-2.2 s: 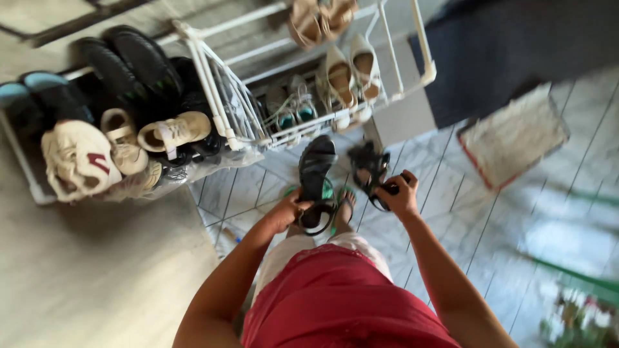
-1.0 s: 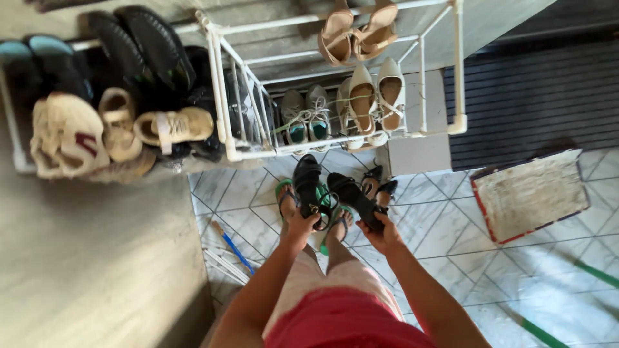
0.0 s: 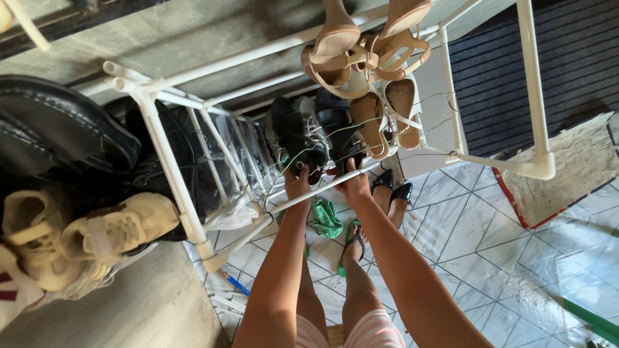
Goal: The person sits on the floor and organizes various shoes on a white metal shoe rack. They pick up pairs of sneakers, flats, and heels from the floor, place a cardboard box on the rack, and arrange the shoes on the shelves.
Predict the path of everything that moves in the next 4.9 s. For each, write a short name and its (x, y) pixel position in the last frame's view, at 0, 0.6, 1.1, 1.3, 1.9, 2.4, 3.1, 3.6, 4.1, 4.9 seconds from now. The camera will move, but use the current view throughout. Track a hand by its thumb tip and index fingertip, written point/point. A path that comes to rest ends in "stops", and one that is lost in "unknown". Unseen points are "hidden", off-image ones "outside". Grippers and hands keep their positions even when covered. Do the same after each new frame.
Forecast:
black heeled sandal: (293, 135) (305, 133) (303, 138) (301, 135) (286, 139) (263, 139) (256, 141) (258, 145) (261, 142) (266, 156)
black heeled sandal: (339, 130) (340, 128) (336, 130) (334, 127) (318, 130) (293, 127) (285, 129) (286, 132) (289, 132) (299, 144)
left hand: (306, 166)/(297, 161) (317, 164)/(308, 159) (314, 164)/(304, 159) (313, 162)/(304, 156) (305, 173)/(293, 166) (278, 171)/(269, 165) (267, 172)/(261, 169) (263, 172)/(260, 172) (266, 172)/(264, 173) (271, 186)/(269, 184)
right hand: (351, 159)/(344, 161) (347, 150)/(348, 149) (346, 150)/(347, 155) (346, 149)/(347, 154) (339, 159)/(333, 164) (312, 156)/(307, 157) (301, 157)/(297, 159) (299, 165)/(298, 165) (299, 168)/(300, 166) (315, 180)/(311, 182)

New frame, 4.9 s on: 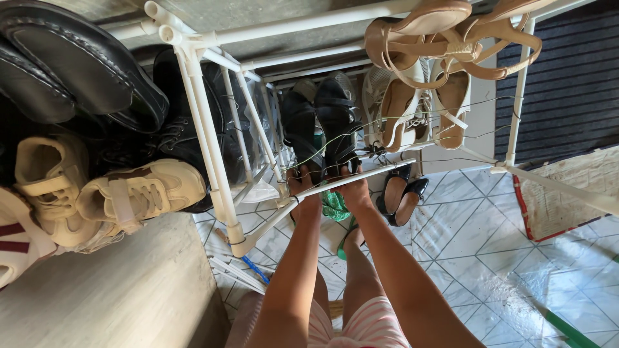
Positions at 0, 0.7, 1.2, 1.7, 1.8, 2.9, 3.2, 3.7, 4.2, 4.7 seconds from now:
black heeled sandal: (302, 133) (296, 130) (306, 137) (319, 206) (332, 237) (337, 219) (330, 216) (319, 216) (314, 210) (313, 210)
black heeled sandal: (337, 126) (340, 124) (340, 127) (369, 196) (385, 217) (354, 234) (343, 231) (339, 234) (333, 226) (332, 226)
grey sneaker with teal lining: (305, 92) (305, 92) (305, 92) (305, 92) (305, 92) (305, 92) (305, 92) (305, 92) (316, 123) (315, 133)
grey sneaker with teal lining: (343, 106) (343, 106) (343, 106) (343, 106) (343, 106) (343, 106) (343, 106) (343, 106) (347, 118) (345, 123)
left hand: (303, 167)/(299, 164) (299, 152)/(297, 151) (308, 176)/(297, 173) (311, 242)/(301, 226) (319, 261)/(310, 245) (351, 241)/(355, 243) (342, 232)/(344, 233) (330, 225)/(315, 215) (324, 221)/(325, 222) (322, 221)/(324, 224)
right hand: (348, 168)/(342, 168) (351, 164)/(344, 162) (355, 179)/(346, 178) (388, 239)/(379, 236) (405, 252)/(391, 254) (358, 266)/(368, 245) (356, 248)/(354, 235) (347, 194)/(336, 171) (322, 176)/(325, 150) (328, 182)/(331, 167)

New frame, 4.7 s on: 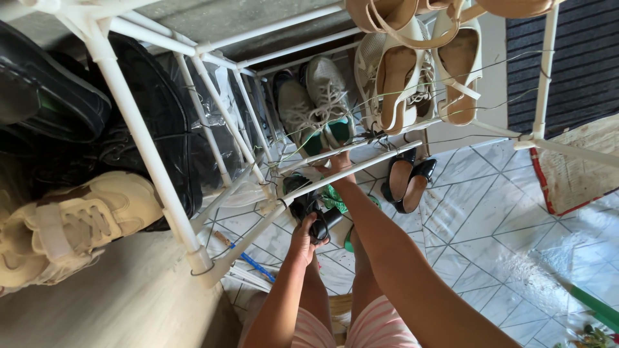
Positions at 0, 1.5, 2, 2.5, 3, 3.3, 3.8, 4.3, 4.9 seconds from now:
black heeled sandal: (303, 203) (285, 237) (286, 235) (286, 231) (285, 231) (284, 228) (286, 227) (288, 223) (299, 225)
black heeled sandal: (325, 220) (310, 257) (309, 252) (308, 250) (307, 248) (308, 248) (309, 248) (311, 246) (320, 252)
grey sneaker with teal lining: (299, 116) (306, 177) (304, 163) (278, 116) (275, 121) (271, 119) (271, 119) (274, 107) (265, 105)
grey sneaker with teal lining: (331, 102) (354, 140) (359, 134) (338, 87) (337, 87) (340, 99) (323, 90) (309, 91) (309, 91)
left hand: (312, 216)/(317, 218) (297, 251)/(303, 251) (295, 247)/(300, 246) (296, 244)/(302, 243) (294, 242)/(300, 242) (294, 242)/(300, 241) (297, 242)/(303, 242) (299, 239)/(304, 239) (310, 242)/(309, 239)
right hand: (319, 171)/(321, 153) (347, 231)/(348, 216) (336, 225)/(341, 212) (309, 184)/(314, 171) (310, 183)/(314, 161) (342, 174)/(338, 165) (325, 173)/(319, 160) (295, 178)/(295, 160) (348, 189)/(355, 170)

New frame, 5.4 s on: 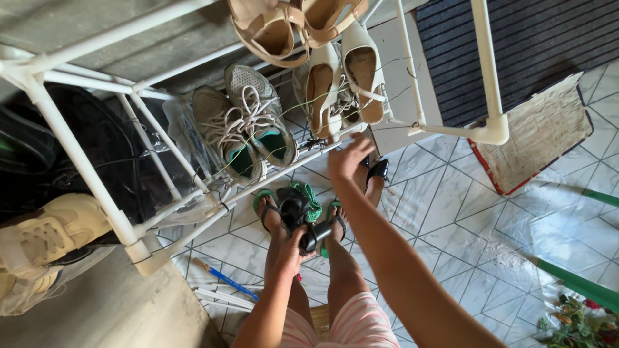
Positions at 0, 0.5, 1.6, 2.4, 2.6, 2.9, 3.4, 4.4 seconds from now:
black heeled sandal: (293, 211) (306, 207) (301, 217) (295, 219) (293, 214) (284, 202) hidden hidden
black heeled sandal: (314, 235) (330, 233) (330, 239) (319, 244) (311, 235) (305, 217) (309, 233) (309, 233)
white pointed slingback shoe: (323, 92) (330, 90) (342, 114) (343, 225) (323, 213) (315, 201) (323, 214) (323, 214)
white pointed slingback shoe: (364, 75) (369, 76) (365, 91) (359, 209) (335, 204) (327, 192) (333, 195) (333, 195)
black and pink sneaker: (222, 127) (222, 127) (222, 127) (222, 127) (222, 127) (222, 127) (222, 127) (292, 211)
black and pink sneaker: (246, 118) (246, 118) (246, 118) (246, 118) (246, 118) (246, 118) (246, 118) (310, 210)
left hand: (303, 227)/(304, 227) (315, 226)/(319, 228) (311, 232)/(314, 233) (307, 232)/(302, 233) (307, 227)/(301, 228) (310, 217)/(295, 217) (299, 202)/(286, 197) (302, 212)/(294, 206)
right hand: (329, 135)/(358, 129) (327, 124)/(340, 116) (368, 136)/(383, 114) (360, 235)/(365, 223) (336, 220)/(342, 212) (327, 208)/(334, 198) (312, 195)/(315, 180) (309, 212)/(314, 200)

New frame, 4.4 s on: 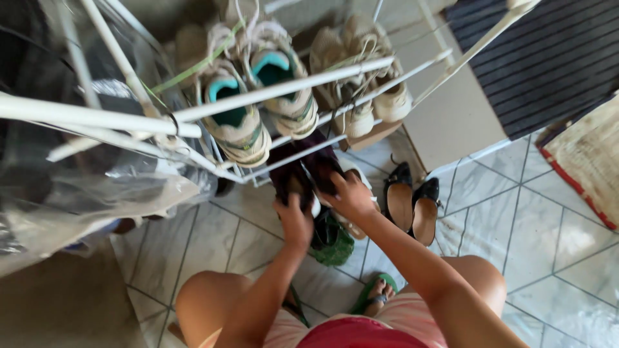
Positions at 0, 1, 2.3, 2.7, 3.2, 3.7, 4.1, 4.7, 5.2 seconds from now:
black heeled sandal: hidden (281, 222) (281, 222) (281, 222) (281, 222) (275, 223) (277, 218) (269, 177) (279, 170)
black heeled sandal: (326, 230) (326, 230) (326, 230) (326, 230) (326, 230) (299, 227) (299, 228) (301, 164) (304, 160)
black and pink sneaker: (290, 179) (372, 58) (350, 0) (318, 104) stops
black and pink sneaker: (324, 169) (428, 9) outside (390, 81) stops
left hand: (310, 203)/(297, 190) (409, 141)/(392, 119) (365, 83)/(377, 35) (376, 153)/(369, 133) (316, 229)/(295, 223) (299, 230)/(290, 241) (290, 225)/(291, 231) (276, 182)/(273, 180) (277, 168)/(277, 169)
right hand: (322, 196)/(331, 176) (442, 104)/(487, 64) (411, 65)/(438, 25) (419, 110)/(449, 84) (341, 214)/(345, 207) (306, 258)/(319, 233) (309, 251)/(316, 233) (309, 174)/(309, 171) (305, 160)/(302, 160)

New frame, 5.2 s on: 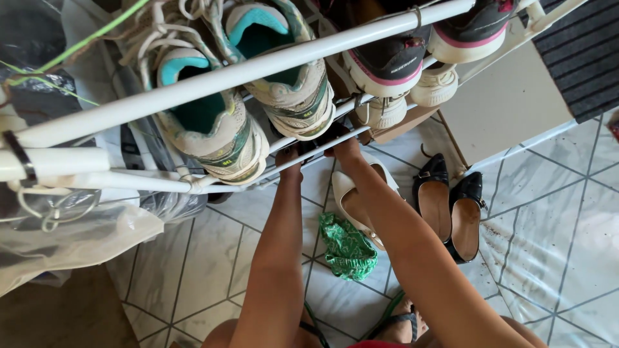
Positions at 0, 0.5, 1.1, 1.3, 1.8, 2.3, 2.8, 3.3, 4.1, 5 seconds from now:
white pointed slingback shoe: (354, 208) (354, 208) (355, 206) (360, 214) (355, 219) (300, 228) (265, 178) hidden hidden hidden
white pointed slingback shoe: (379, 176) (379, 176) (373, 182) (378, 192) (376, 205) (326, 229) (292, 178) (288, 174) hidden hidden
left hand: (296, 144)/(295, 144) (300, 137)/(295, 136) (377, 214)/(340, 215) (378, 220)/(350, 224) (368, 221)/(361, 223) (323, 232)/(314, 233) (282, 175)/(274, 178) (279, 164)/(268, 159) (266, 161)/(260, 162) (271, 164)/(250, 162)
right hand: (331, 134)/(328, 134) (336, 134)/(335, 136) (385, 190)/(394, 179) (393, 222)/(396, 199) (388, 232)/(405, 200) (365, 226)/(355, 208) (316, 172)/(310, 166) (305, 166)/(303, 162) (288, 175)/(292, 157) (277, 170)/(290, 144)

